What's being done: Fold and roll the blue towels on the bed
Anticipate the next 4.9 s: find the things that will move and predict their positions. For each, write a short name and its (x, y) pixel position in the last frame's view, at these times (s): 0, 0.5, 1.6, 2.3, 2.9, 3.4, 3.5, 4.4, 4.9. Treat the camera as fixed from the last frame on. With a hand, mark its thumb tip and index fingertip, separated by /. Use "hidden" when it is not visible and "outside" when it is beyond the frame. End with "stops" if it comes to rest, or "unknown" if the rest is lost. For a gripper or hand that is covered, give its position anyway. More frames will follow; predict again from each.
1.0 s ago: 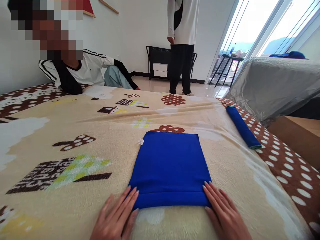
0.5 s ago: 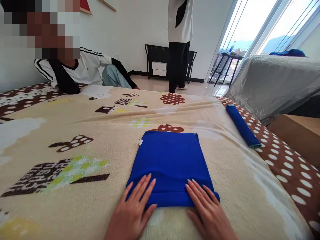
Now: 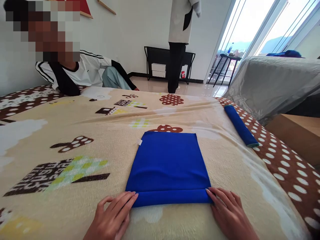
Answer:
left hand: (127, 208)/(140, 197) (123, 204)/(131, 189) (147, 193)/(148, 172) (128, 195)/(139, 186) (164, 197)/(169, 182) (164, 197)/(174, 180) (167, 193)/(174, 177) (144, 182)/(147, 171) (147, 175)/(149, 164)
right hand: (216, 203)/(207, 192) (217, 198)/(213, 194) (189, 195)/(190, 174) (209, 190)/(202, 180) (179, 200)/(174, 181) (174, 203)/(170, 182) (175, 199)/(172, 178) (196, 178)/(197, 163) (197, 162)/(197, 150)

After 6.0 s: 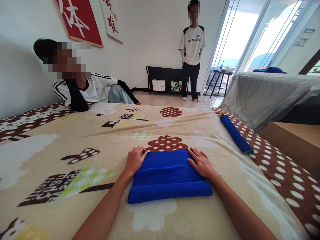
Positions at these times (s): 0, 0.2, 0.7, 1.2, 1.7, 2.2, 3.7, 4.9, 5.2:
blue towel: (169, 176) (169, 175) (170, 170) (170, 174) (170, 176) (171, 176) (169, 181) (169, 170) (172, 166)
left hand: (148, 151)/(146, 152) (141, 151)/(141, 150) (137, 192)/(147, 184) (161, 190)/(170, 176) (135, 200)/(145, 182) (135, 191)/(145, 180) (138, 189)/(148, 181) (156, 182)/(152, 169) (151, 178)/(152, 168)
right hand: (189, 159)/(188, 149) (195, 160)/(193, 152) (204, 187)/(196, 178) (183, 189)/(173, 175) (206, 192)/(200, 175) (208, 184)/(199, 173) (205, 183)/(196, 173) (185, 173)/(182, 156) (194, 165)/(192, 157)

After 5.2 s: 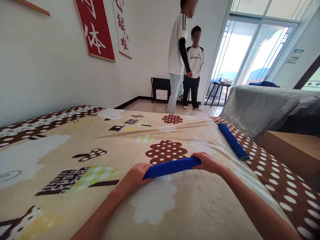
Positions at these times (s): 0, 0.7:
blue towel: (171, 167) (199, 188)
left hand: (153, 177)/(153, 168) (193, 232)/(191, 221)
right hand: (192, 167)/(190, 159) (194, 186)/(192, 161)

